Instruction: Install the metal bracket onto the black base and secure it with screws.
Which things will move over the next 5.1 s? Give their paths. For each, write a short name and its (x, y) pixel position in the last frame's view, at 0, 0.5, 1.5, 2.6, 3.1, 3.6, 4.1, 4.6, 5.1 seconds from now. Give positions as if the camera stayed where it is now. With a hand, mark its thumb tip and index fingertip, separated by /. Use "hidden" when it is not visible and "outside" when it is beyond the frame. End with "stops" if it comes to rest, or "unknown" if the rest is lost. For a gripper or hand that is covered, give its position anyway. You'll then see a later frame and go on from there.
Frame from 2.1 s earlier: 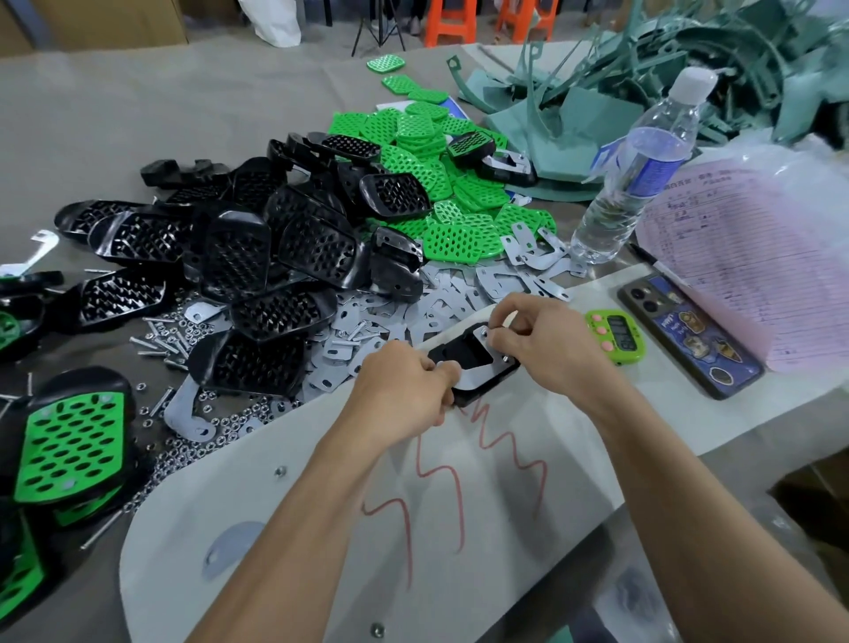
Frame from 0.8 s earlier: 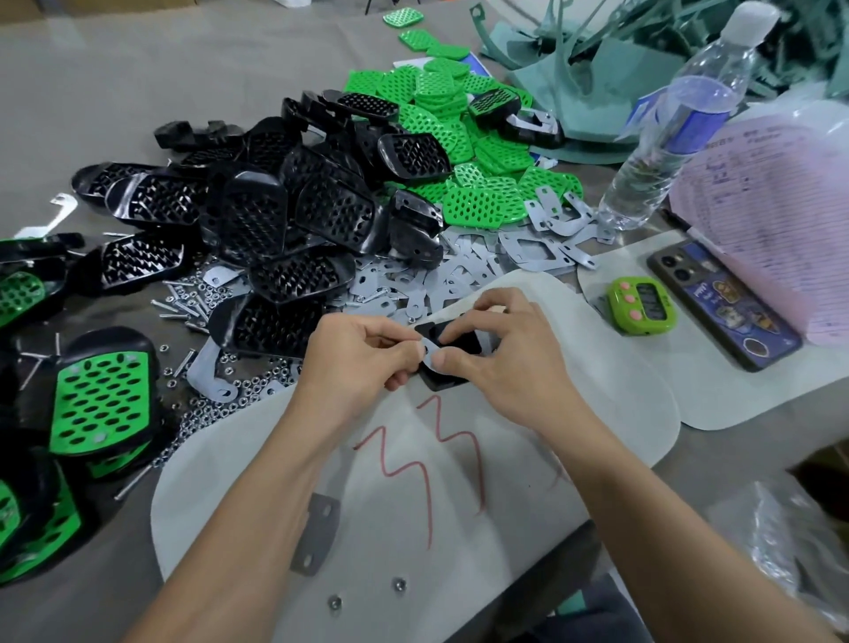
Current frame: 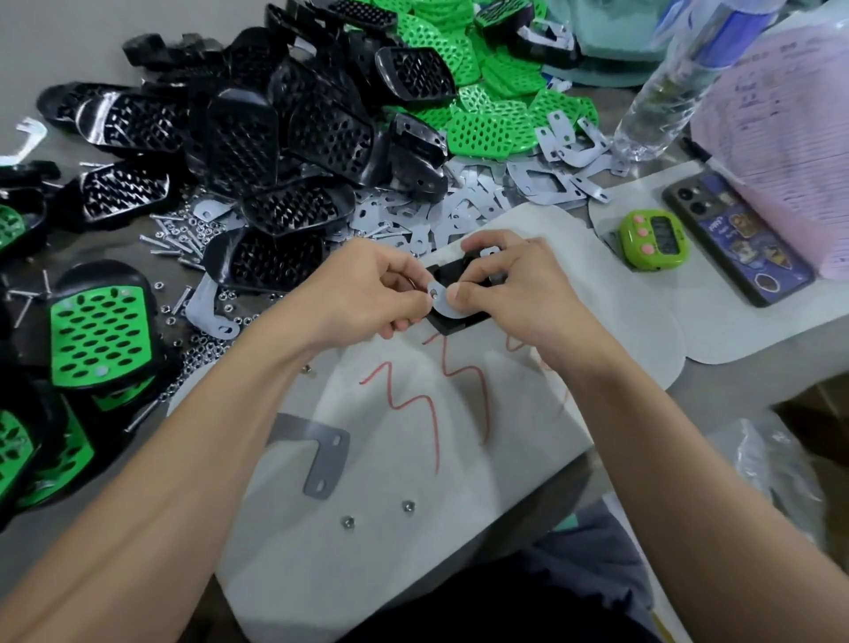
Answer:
black plastic base: (460, 294) (456, 294) (468, 289) (478, 287) (479, 288) (476, 292) (481, 292) stops
curved grey metal bracket: (448, 304) (447, 302) (488, 294) (492, 289) (495, 291) (490, 293) (496, 291) stops
left hand: (423, 306)/(428, 302) (428, 306)/(425, 304) (465, 301)/(453, 292) (479, 288)/(508, 238) (476, 290)/(502, 256) (478, 288)/(497, 243) (492, 288)/(496, 227) (495, 286)/(492, 230) (496, 292)/(479, 288)
right hand: (440, 289)/(449, 296) (441, 290)/(447, 278) (495, 274)/(486, 239) (480, 256)/(479, 246) (483, 259)/(474, 247) (479, 248)/(474, 242) (497, 260)/(473, 246) (493, 258)/(487, 254) (490, 260)/(492, 263)

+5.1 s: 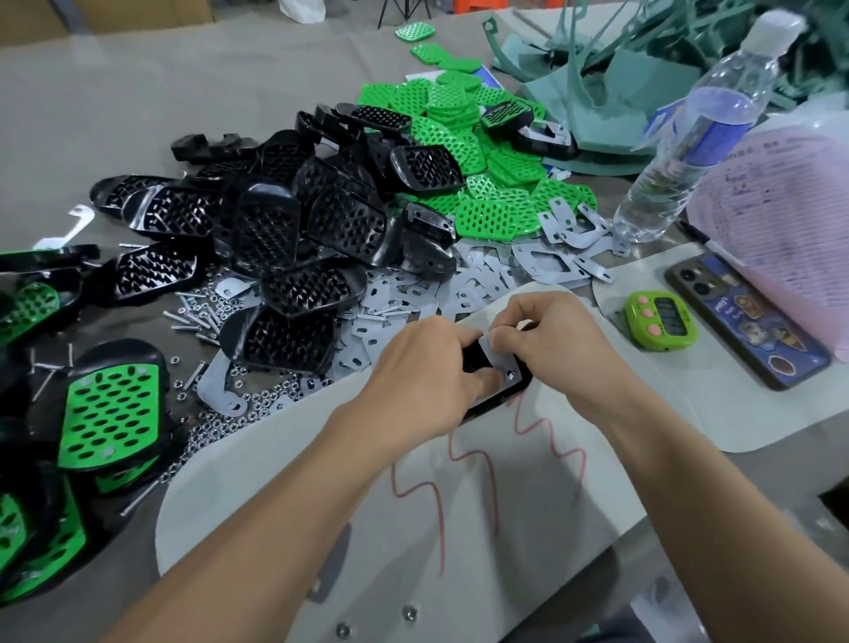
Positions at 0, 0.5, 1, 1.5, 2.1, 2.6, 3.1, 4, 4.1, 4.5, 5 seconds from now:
black plastic base: (490, 374) (495, 383) (496, 386) (501, 386) (498, 378) (496, 377) (490, 384) (492, 391) stops
curved grey metal bracket: (505, 374) (509, 386) (509, 388) (508, 390) (510, 388) (512, 390) (507, 408) stops
curved grey metal bracket: hidden hidden hidden hidden hidden (458, 259) (479, 290) (472, 363) (468, 357) (483, 293) (498, 312)
left hand: (502, 373)/(486, 368) (515, 380)/(522, 333) (506, 377)/(504, 334) (500, 377)/(484, 341) (497, 382)/(477, 340) (508, 379)/(487, 333) (476, 345)/(464, 317) (448, 392)/(451, 387) (439, 376)/(447, 373) (456, 330)/(458, 310) (467, 335)/(479, 312)
right hand: (496, 339)/(498, 342) (505, 349)/(496, 349) (500, 349)/(500, 346) (502, 360)/(491, 335) (458, 303)/(443, 300) (495, 249)/(487, 247) (520, 294)/(506, 284) (499, 326)/(493, 320) (502, 328)/(486, 318) (491, 332)/(495, 324) (528, 325)/(523, 305)

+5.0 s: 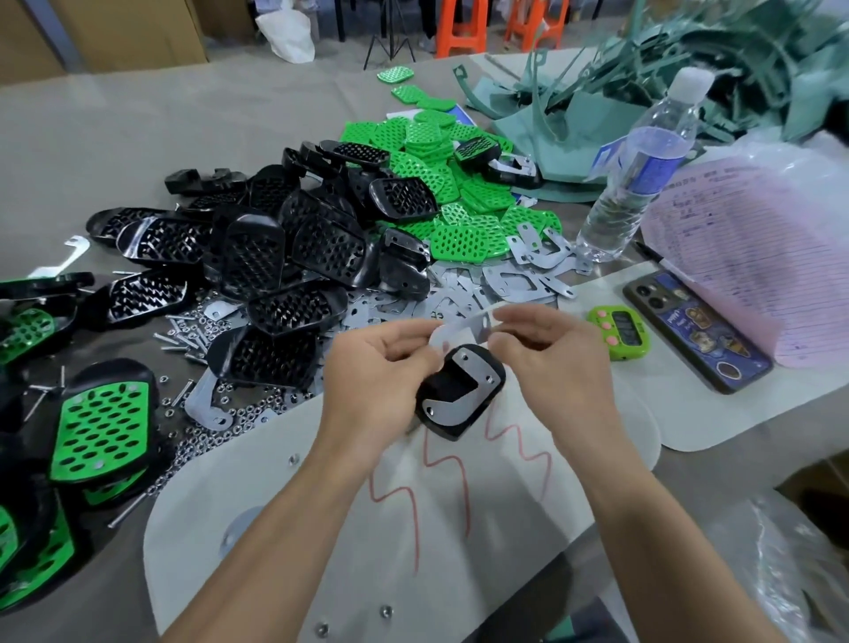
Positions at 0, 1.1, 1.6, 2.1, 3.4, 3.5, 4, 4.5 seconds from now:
black plastic base: (459, 391) (457, 399) (456, 401) (452, 398) (468, 381) (468, 381) (476, 385) (475, 386)
curved grey metal bracket: (468, 399) (468, 399) (458, 418) (453, 420) (457, 401) (459, 402) (481, 406) (475, 401)
curved grey metal bracket: (464, 326) (444, 368) (439, 372) (434, 375) (464, 357) (463, 357) (474, 361) (476, 363)
left hand: (437, 348)/(446, 326) (426, 389)/(429, 388) (426, 398)/(437, 391) (439, 418)/(440, 362) (463, 406)/(457, 347) (463, 407)/(460, 351) (463, 407)/(459, 349) (473, 419)/(462, 350)
right hand: (492, 338)/(487, 319) (461, 350)/(454, 356) (453, 371)/(450, 349) (452, 361)/(453, 348) (493, 379)/(486, 344) (493, 379)/(489, 347) (494, 412)/(481, 350) (481, 409)/(476, 354)

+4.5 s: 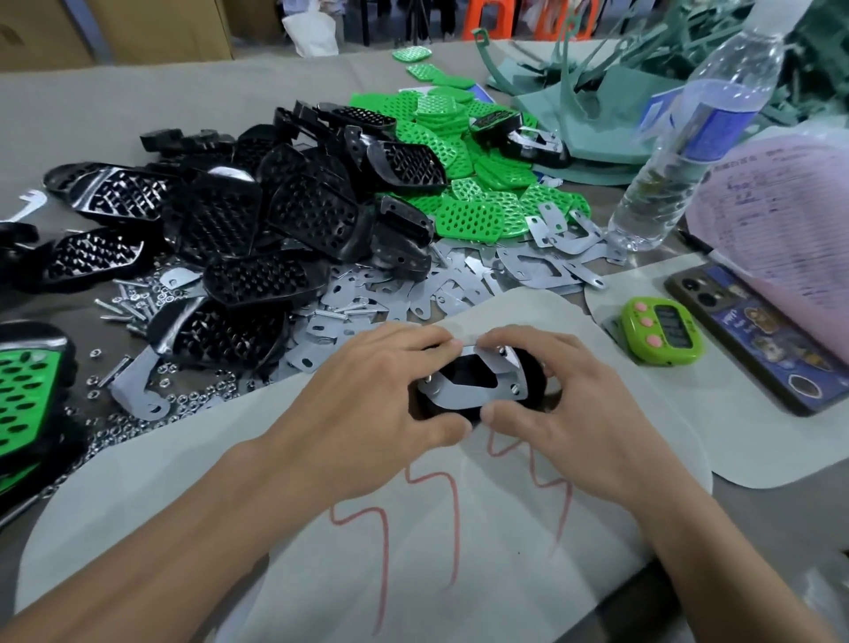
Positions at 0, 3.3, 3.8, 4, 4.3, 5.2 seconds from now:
black plastic base: (479, 382) (456, 355) stops
curved grey metal bracket: (475, 395) (457, 366) (459, 365) (457, 365) stops
curved grey metal bracket: (482, 355) (456, 325) stops
left hand: (473, 426)/(465, 339) (414, 355)/(430, 313) (412, 354)/(428, 317) (410, 352)/(427, 317) (412, 354)/(409, 366) (415, 356)/(431, 312)

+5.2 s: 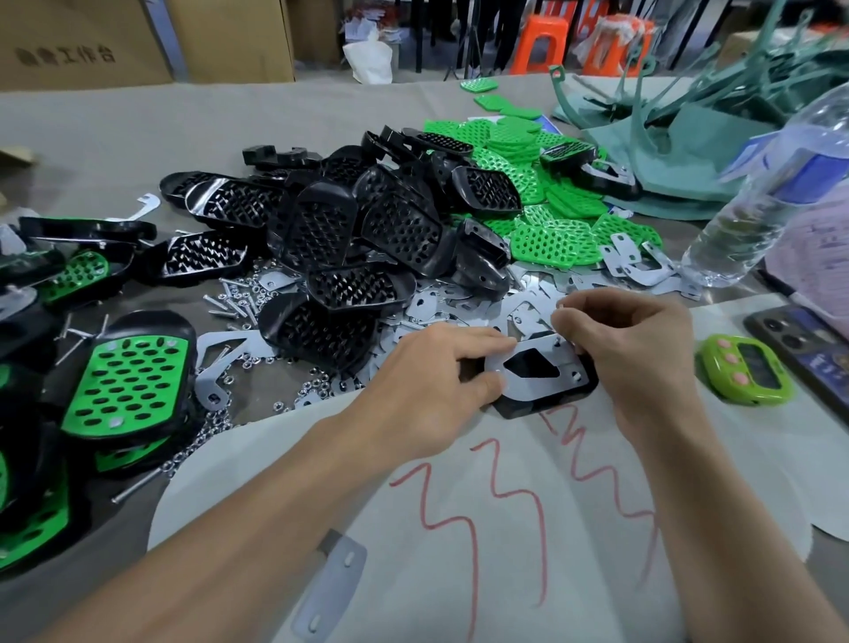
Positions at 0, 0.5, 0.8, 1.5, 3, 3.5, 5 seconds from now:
black plastic base: (536, 375) (537, 376) (536, 374) (537, 375) (535, 376) (534, 375) (399, 457)
curved grey metal bracket: (540, 387) (540, 386) (539, 386) (540, 386) (539, 387) (538, 388) (398, 475)
curved grey metal bracket: (537, 346) (539, 346) (538, 345) (536, 346) (539, 345) (536, 346) (397, 423)
small steel nut: (558, 306) (564, 329) hidden hidden (562, 346) hidden (418, 420)
left hand: (500, 372)/(516, 332) (499, 375)/(514, 334) (496, 373)/(510, 340) (498, 376)/(513, 335) (497, 372)/(512, 327) (496, 379)/(515, 338) (342, 468)/(365, 422)
right hand: (552, 315)/(559, 304) (563, 332)/(565, 314) (558, 345)/(554, 333) (546, 337)/(581, 347) (563, 312)/(579, 337) (563, 340)/(557, 344) (454, 397)/(406, 401)

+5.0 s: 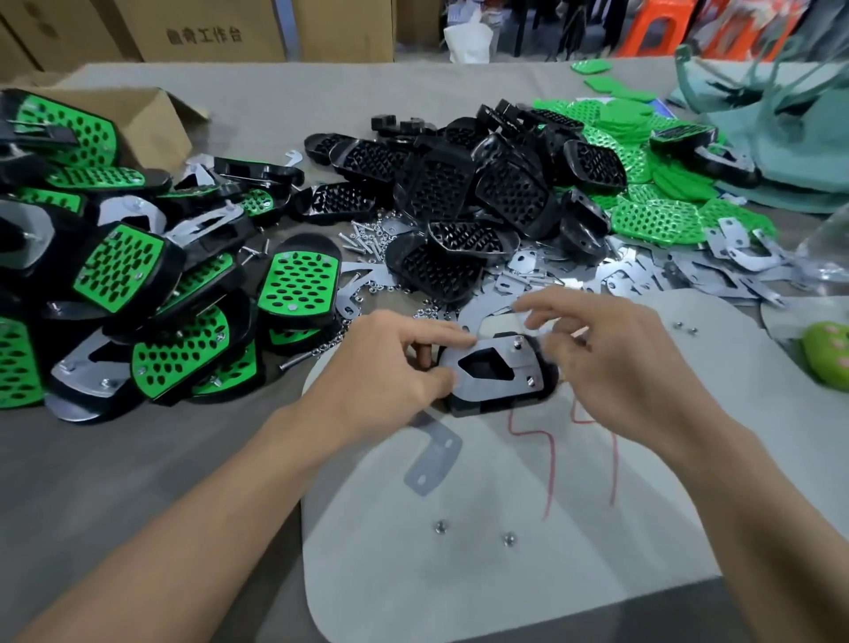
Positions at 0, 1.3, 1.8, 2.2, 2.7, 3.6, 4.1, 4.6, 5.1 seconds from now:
black plastic base: (497, 373) (497, 381) (497, 381) (496, 385) (498, 382) (485, 394) (481, 388) stops
curved grey metal bracket: (495, 387) (496, 395) (495, 394) (492, 398) (493, 396) (477, 408) (477, 402) stops
curved grey metal bracket: (499, 345) (501, 353) (500, 354) (501, 356) (500, 353) (488, 366) (485, 361) (495, 367) (496, 365)
small steel nut: (517, 345) (524, 356) (524, 355) (525, 360) (523, 357) (512, 369) (503, 360) stops
left hand: (448, 375)/(473, 340) (448, 375)/(479, 343) (450, 374)/(480, 341) (448, 375)/(482, 343) (448, 373)/(479, 343) (429, 382)/(470, 352) (451, 388)/(480, 332) (498, 410)/(491, 348) (500, 412)/(492, 346)
right hand: (553, 330)/(511, 325) (544, 375)/(531, 347) (532, 384)/(516, 341) (525, 387)/(524, 347) (526, 398)/(525, 363) (500, 419)/(515, 355) (495, 403)/(493, 354) (496, 402)/(507, 350) (498, 407)/(519, 386)

